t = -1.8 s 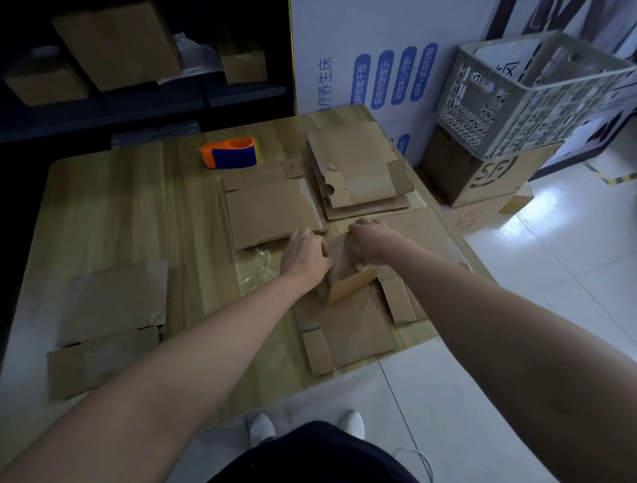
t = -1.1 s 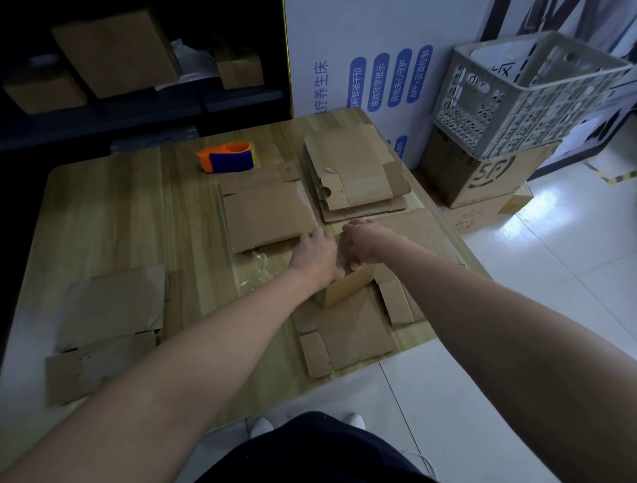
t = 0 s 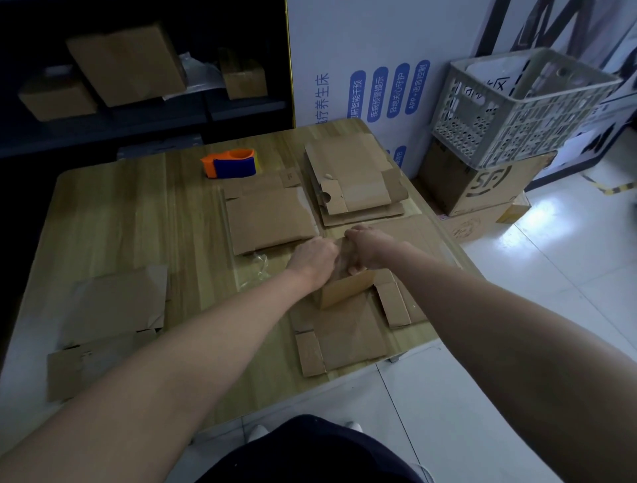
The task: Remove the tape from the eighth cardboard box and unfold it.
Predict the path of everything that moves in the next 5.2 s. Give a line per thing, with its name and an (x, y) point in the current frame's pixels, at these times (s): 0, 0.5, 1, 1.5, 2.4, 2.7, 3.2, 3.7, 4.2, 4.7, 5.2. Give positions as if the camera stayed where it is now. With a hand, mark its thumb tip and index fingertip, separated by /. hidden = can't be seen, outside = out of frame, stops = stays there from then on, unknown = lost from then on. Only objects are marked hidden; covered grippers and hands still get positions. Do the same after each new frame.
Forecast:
left hand: (335, 253)/(334, 258) (315, 263)/(316, 252) (314, 260)/(315, 258) (312, 256)/(313, 260) (312, 258)/(313, 253) (317, 251)/(320, 254) (310, 252)/(314, 258) (313, 252)/(313, 253) (316, 255)/(320, 255) (314, 256)/(325, 259) (321, 257)/(321, 258)

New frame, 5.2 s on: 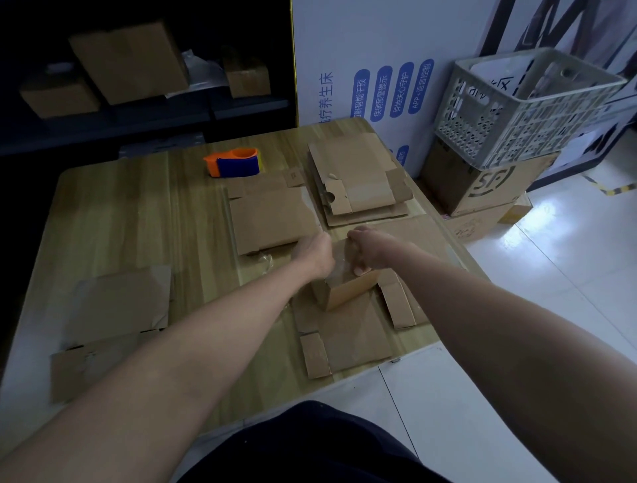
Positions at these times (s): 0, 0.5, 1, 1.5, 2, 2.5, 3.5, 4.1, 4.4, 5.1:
small brown cardboard box: (346, 275) (345, 277) (345, 274) (350, 264) (359, 244) (349, 252) (376, 232) (345, 230) (335, 229) (306, 234)
strip of clear tape: hidden (338, 260) (326, 253) (341, 221) (341, 218) (325, 227) (263, 233) (276, 283) (277, 291) (272, 288)
left hand: (327, 257)/(327, 258) (338, 262)/(339, 262) (330, 249)/(318, 248) (334, 207)/(342, 212) (340, 210)/(316, 223) (308, 224)/(307, 239) (245, 236)/(254, 229) (269, 289)/(275, 279) (280, 295)/(283, 283) (258, 287)/(263, 279)
right hand: (359, 271)/(349, 235) (359, 272)/(349, 235) (363, 269)/(347, 229) (348, 274)/(348, 206) (368, 260)/(387, 204) (359, 270)/(369, 217) (370, 253)/(381, 200) (346, 253)/(356, 202) (337, 253)/(345, 202) (310, 255)/(318, 201)

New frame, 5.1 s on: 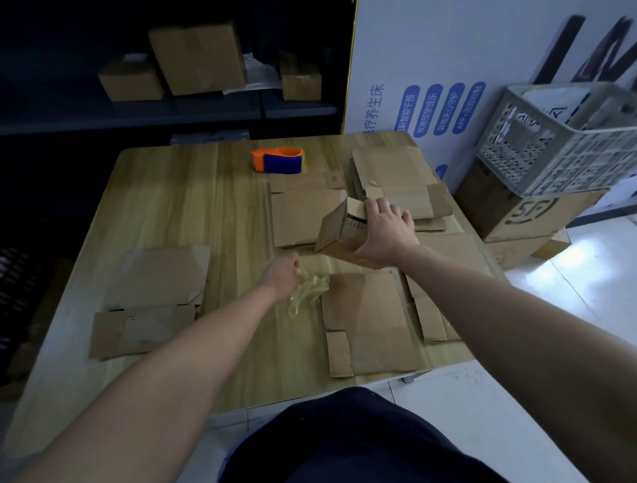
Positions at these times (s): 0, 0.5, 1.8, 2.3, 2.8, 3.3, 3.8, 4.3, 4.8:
small brown cardboard box: (349, 232) (339, 236) (360, 268) (370, 266) (380, 230) (374, 215) (372, 211) (356, 204) (320, 237)
left hand: (292, 279)/(298, 272) (272, 258)/(276, 264) (349, 246)/(343, 239) (362, 226)/(345, 231) (372, 229)/(350, 214) (341, 199)/(345, 203) (335, 195)/(349, 201) (326, 174)/(340, 181) (290, 221)/(272, 220)
right hand: (351, 253)/(365, 202) (339, 255)/(354, 202) (354, 270)/(371, 229) (377, 244)/(389, 236) (393, 209)/(388, 217) (380, 221)/(419, 196) (387, 217)/(418, 196) (385, 227)/(377, 210) (335, 232)/(357, 216)

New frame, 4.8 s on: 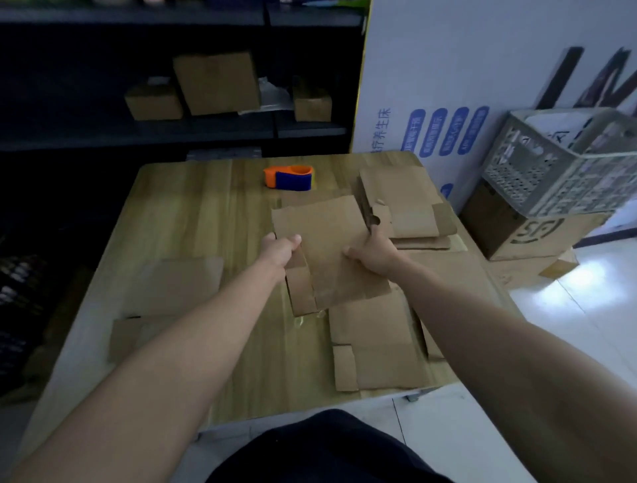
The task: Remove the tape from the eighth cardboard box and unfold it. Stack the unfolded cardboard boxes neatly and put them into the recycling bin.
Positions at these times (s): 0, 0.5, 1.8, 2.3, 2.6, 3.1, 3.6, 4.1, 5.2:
small brown cardboard box: (328, 253) (219, 276) (178, 308) (160, 304) (160, 304) (160, 304) (170, 304) (238, 243) (360, 345)
left hand: (301, 238)/(282, 235) (208, 288)/(197, 284) (152, 315)/(126, 297) (230, 257)/(236, 249) (312, 286)/(314, 286) (212, 284)/(206, 280) (152, 300)/(125, 309) (215, 236)/(180, 238) (360, 331)/(332, 303)
right hand: (343, 249)/(364, 234) (251, 270)/(256, 267) (227, 287)/(236, 284) (330, 260)/(331, 261) (387, 287)/(392, 285) (271, 271)/(273, 268) (185, 312)/(202, 286) (259, 240)/(276, 223) (445, 283)/(442, 279)

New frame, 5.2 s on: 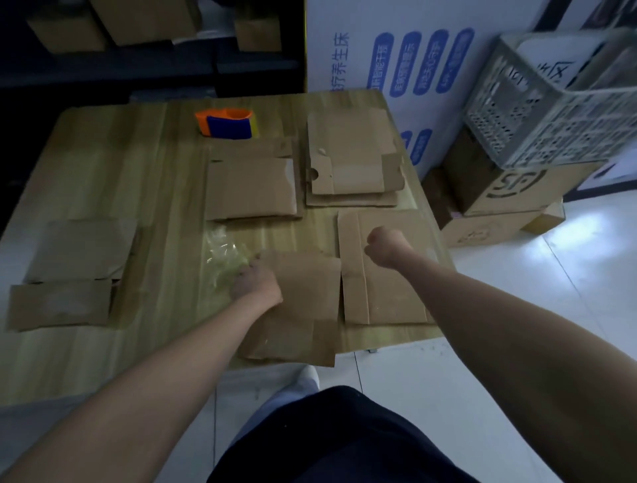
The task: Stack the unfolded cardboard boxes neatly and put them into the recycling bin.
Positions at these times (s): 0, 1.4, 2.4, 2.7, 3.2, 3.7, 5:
small brown cardboard box: (294, 306) (291, 320) stops
flattened cardboard boxes with round notch: (352, 154) (355, 157) (373, 146) (383, 148) (340, 157) (349, 152) (474, 205)
flattened cardboard box with short flaps: (252, 179) (252, 179) (252, 179) (252, 179) (251, 185) (254, 164) (399, 274)
left hand: (274, 296)/(248, 266) (330, 153)/(312, 171) (328, 177)/(309, 181) (282, 178)/(266, 180) (245, 192)/(220, 200) (249, 173)/(233, 175) (392, 276)/(366, 276)
right hand: (371, 246)/(373, 240) (388, 159)/(393, 163) (399, 139)/(410, 142) (411, 147)/(419, 148) (367, 153)/(375, 153) (377, 148)/(387, 152) (516, 199)/(521, 200)

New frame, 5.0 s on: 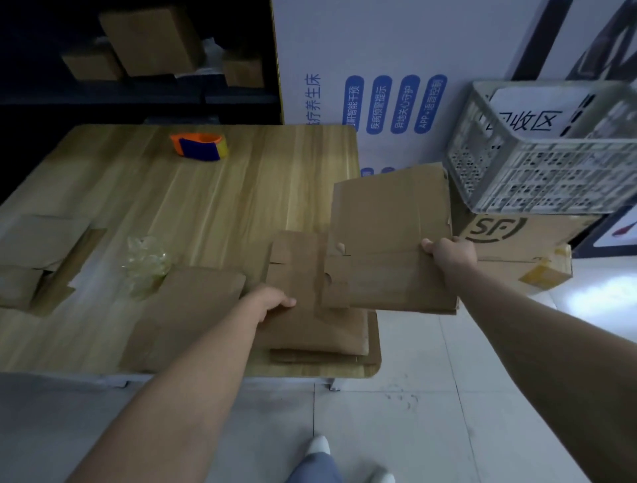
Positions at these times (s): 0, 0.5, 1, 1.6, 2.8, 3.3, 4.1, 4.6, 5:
flattened cardboard boxes with round notch: (390, 242) (390, 249) (433, 197) outside outside (623, 122) (599, 73) (595, 98) (560, 142)
flattened cardboard box with short flaps: (311, 304) (310, 292) (304, 208) (436, 71) (597, 57) (603, 82) (574, 66) (577, 98) (551, 142)
large creased flattened cardboard box: (333, 356) (337, 349) (293, 278) (458, 142) (628, 97) outside (602, 69) (600, 95) (560, 142)
left hand: (297, 304)/(279, 302) (305, 294)/(296, 300) (291, 220)/(266, 215) (436, 74)/(410, 75) (597, 53)/(591, 60) (613, 82)/(593, 86) (604, 67)/(573, 83) (572, 70)/(540, 99) (536, 128)/(512, 143)
right hand: (424, 240)/(438, 242) (424, 245)/(444, 252) (474, 200)/(485, 207) outside outside outside/(629, 79) (631, 47)/(619, 61) (635, 73)/(625, 72) (594, 116)/(585, 131)

